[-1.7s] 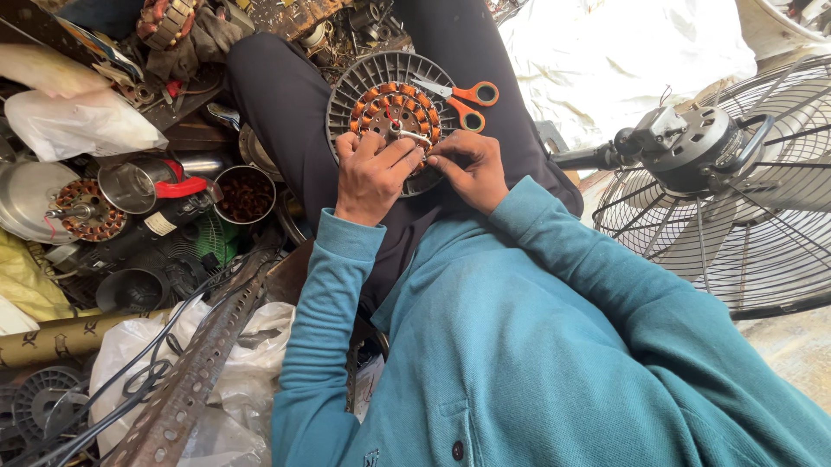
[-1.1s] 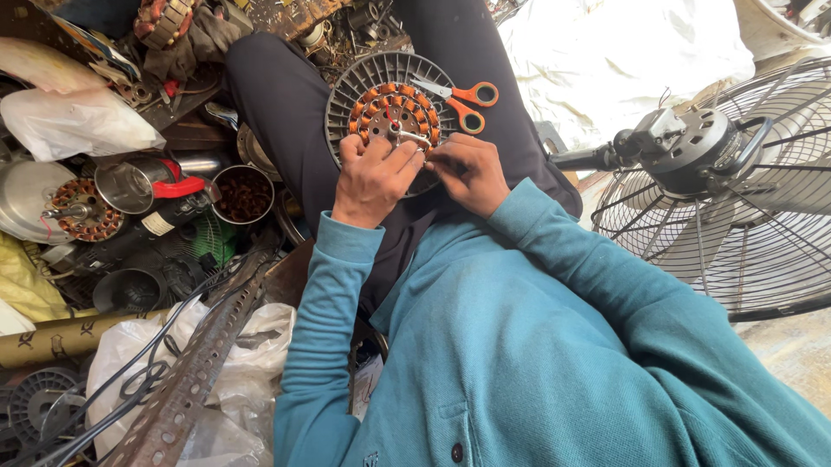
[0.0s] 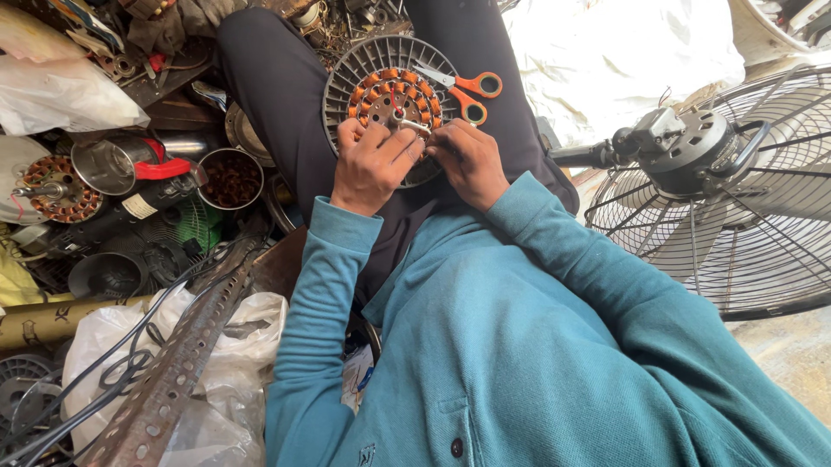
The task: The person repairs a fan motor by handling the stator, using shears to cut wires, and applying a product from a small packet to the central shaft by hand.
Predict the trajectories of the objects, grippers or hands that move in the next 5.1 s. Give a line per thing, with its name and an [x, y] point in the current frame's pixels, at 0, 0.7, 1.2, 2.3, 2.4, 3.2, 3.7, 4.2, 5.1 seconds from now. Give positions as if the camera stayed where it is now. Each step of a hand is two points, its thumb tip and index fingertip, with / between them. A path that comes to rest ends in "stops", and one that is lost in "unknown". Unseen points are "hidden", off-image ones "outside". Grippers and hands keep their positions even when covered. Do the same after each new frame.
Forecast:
left hand: [414, 145]/[417, 140] [416, 152]/[414, 137] [392, 140]/[386, 134] [396, 131]/[398, 123] [391, 132]/[396, 121] [393, 127]/[390, 117] [389, 130]/[390, 122] [390, 125]/[389, 120] [392, 123]/[386, 109]
right hand: [432, 149]/[435, 140] [429, 151]/[434, 141] [402, 147]/[410, 132] [398, 150]/[407, 140] [395, 149]/[406, 139] [403, 155]/[412, 140] [403, 155]/[410, 140] [405, 148]/[411, 140] [414, 135]/[417, 123]

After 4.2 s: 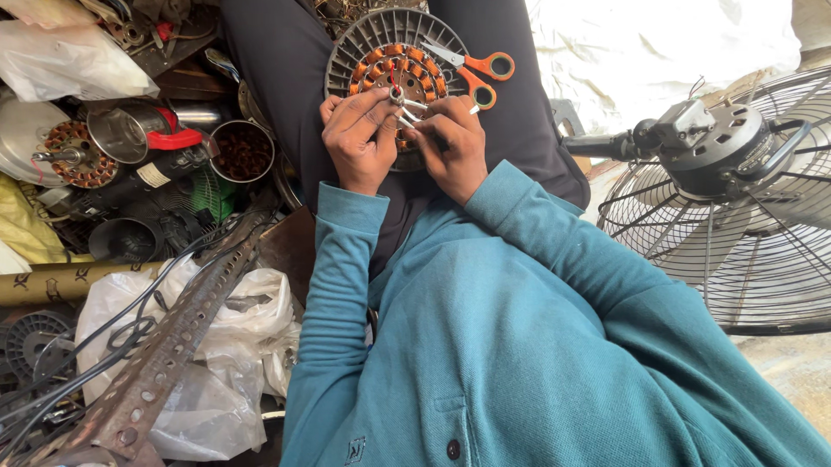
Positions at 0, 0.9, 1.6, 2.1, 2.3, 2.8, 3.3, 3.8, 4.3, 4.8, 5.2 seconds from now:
fan motor stator with copper coils and shaft: [397, 87] [392, 97] [393, 104] [394, 109] [391, 112] [392, 116] [391, 120] stops
left hand: [397, 108]/[396, 102] [396, 106]/[391, 92] [395, 107]/[392, 108] [393, 105]/[388, 103] [393, 108]/[383, 108] [405, 139]/[397, 134] [406, 136]/[404, 136] [409, 128]/[404, 126] [412, 134]/[407, 130] [409, 139]/[396, 133] [409, 147]/[398, 138]
right hand: [411, 133]/[417, 125] [421, 120]/[424, 108] [428, 127]/[424, 108] [418, 127]/[421, 111] [420, 129]/[420, 114] [423, 133]/[422, 117] [427, 136]/[416, 126] [433, 139]/[426, 124] [431, 146]/[420, 124] [415, 133]/[409, 112] [420, 139]/[409, 127]

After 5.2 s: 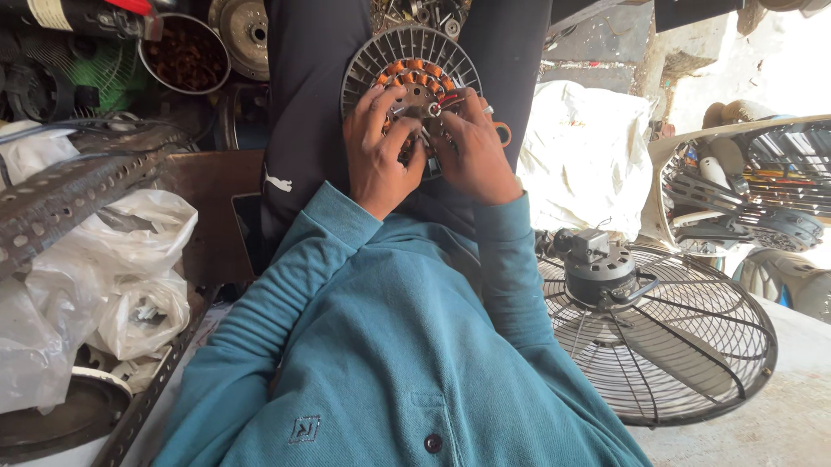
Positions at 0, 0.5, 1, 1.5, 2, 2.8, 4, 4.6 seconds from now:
fan motor stator with copper coils and shaft: [414, 106] [415, 106] [418, 99] [421, 93] [421, 90] [413, 93] [418, 89] [423, 95]
left hand: [419, 141]/[416, 127] [416, 140]/[422, 125] [421, 143]/[427, 128] [418, 125]/[426, 119] [436, 132]/[426, 123] [424, 125]/[423, 119] [411, 126]/[413, 112] [410, 117]/[417, 116]
right hand: [434, 140]/[431, 124] [442, 151]/[437, 133] [445, 145]/[442, 125] [446, 140]/[448, 121] [443, 141]/[447, 124] [436, 136]/[438, 115] [436, 138]/[441, 117] [424, 132]/[435, 111]

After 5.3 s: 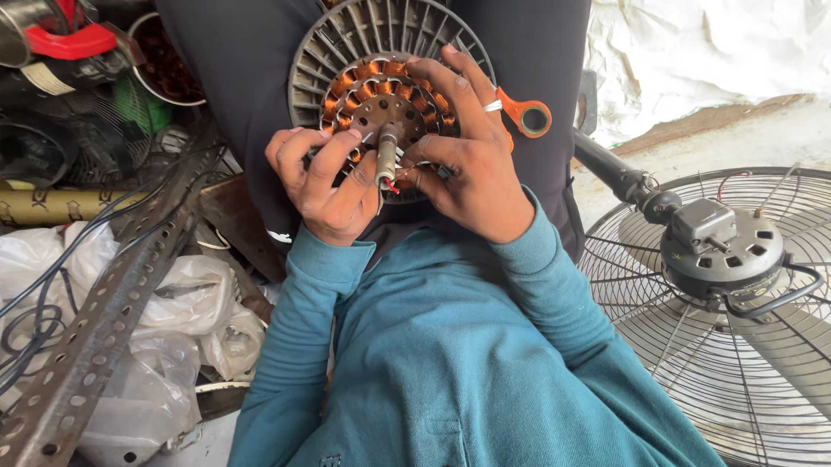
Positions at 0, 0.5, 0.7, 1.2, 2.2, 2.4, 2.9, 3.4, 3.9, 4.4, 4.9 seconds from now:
fan motor stator with copper coils and shaft: [388, 118] [385, 124] [386, 123] [381, 125] [383, 129] [387, 132] [393, 126] [393, 126] [395, 138] [389, 191] [387, 198]
left hand: [377, 148]/[380, 145] [379, 165]/[386, 165] [404, 178]/[402, 175] [407, 171]/[411, 150] [382, 180]/[387, 171] [382, 178]/[392, 171] [393, 170]/[392, 164] [404, 181]/[415, 174] [405, 193]/[405, 195] [398, 236]/[397, 220] [407, 232]/[399, 224]
right hand: [398, 176]/[407, 155] [426, 182]/[417, 157] [427, 180]/[419, 158] [425, 180]/[419, 158] [426, 179]/[417, 158] [428, 182]/[421, 165] [410, 176]/[417, 164] [411, 178]/[415, 162] [409, 201]/[426, 176] [415, 202]/[413, 175] [414, 208]/[413, 175]

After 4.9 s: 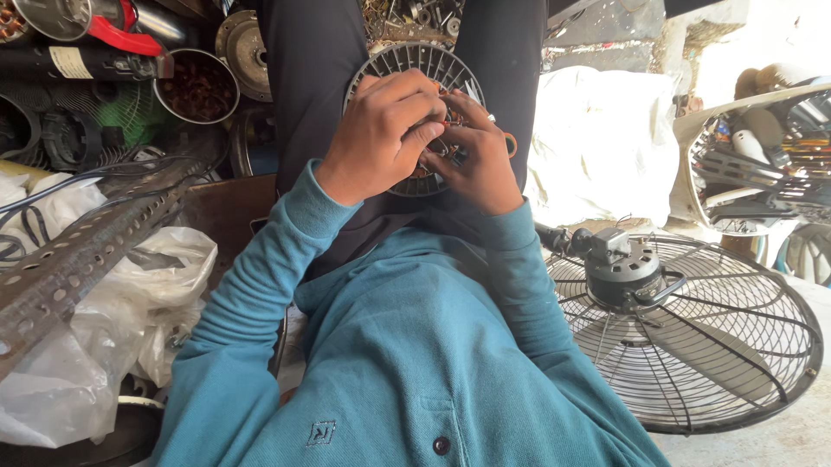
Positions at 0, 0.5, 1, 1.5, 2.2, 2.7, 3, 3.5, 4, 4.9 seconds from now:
left hand: [443, 125]/[439, 117] [434, 125]/[421, 121] [410, 156]/[407, 143] [413, 153]/[415, 147] [432, 145]/[426, 137] [424, 150]/[419, 148] [427, 154]/[427, 141] [438, 127]/[436, 102] [415, 151]/[426, 138] [408, 143]/[411, 142]
right hand: [424, 159]/[429, 129] [429, 147]/[431, 133] [431, 155]/[437, 143] [428, 160]/[432, 151] [436, 166]/[443, 153] [427, 164]/[439, 147] [429, 160]/[439, 146] [426, 158]/[432, 153] [427, 157]/[435, 149] [490, 136]/[496, 130]

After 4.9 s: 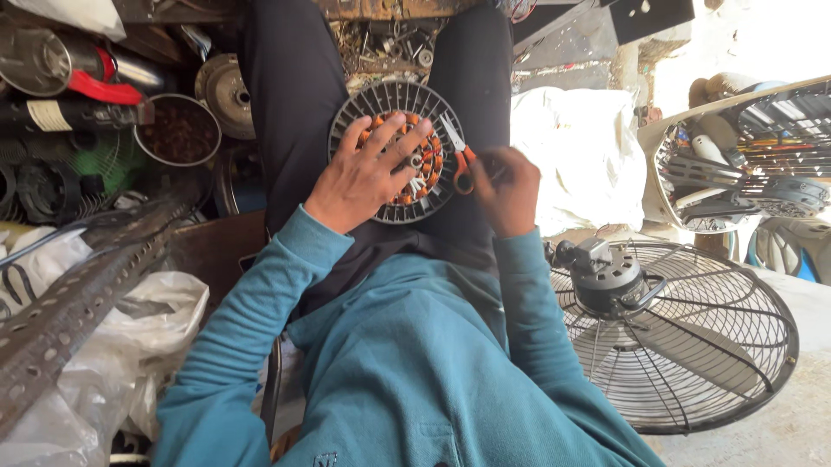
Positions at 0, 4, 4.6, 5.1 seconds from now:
fan motor stator with copper coils and shaft: [397, 157] [432, 121] stops
left hand: [399, 173]/[401, 172] [289, 92]/[323, 72] [269, 96]/[301, 74] [294, 117]/[316, 104]

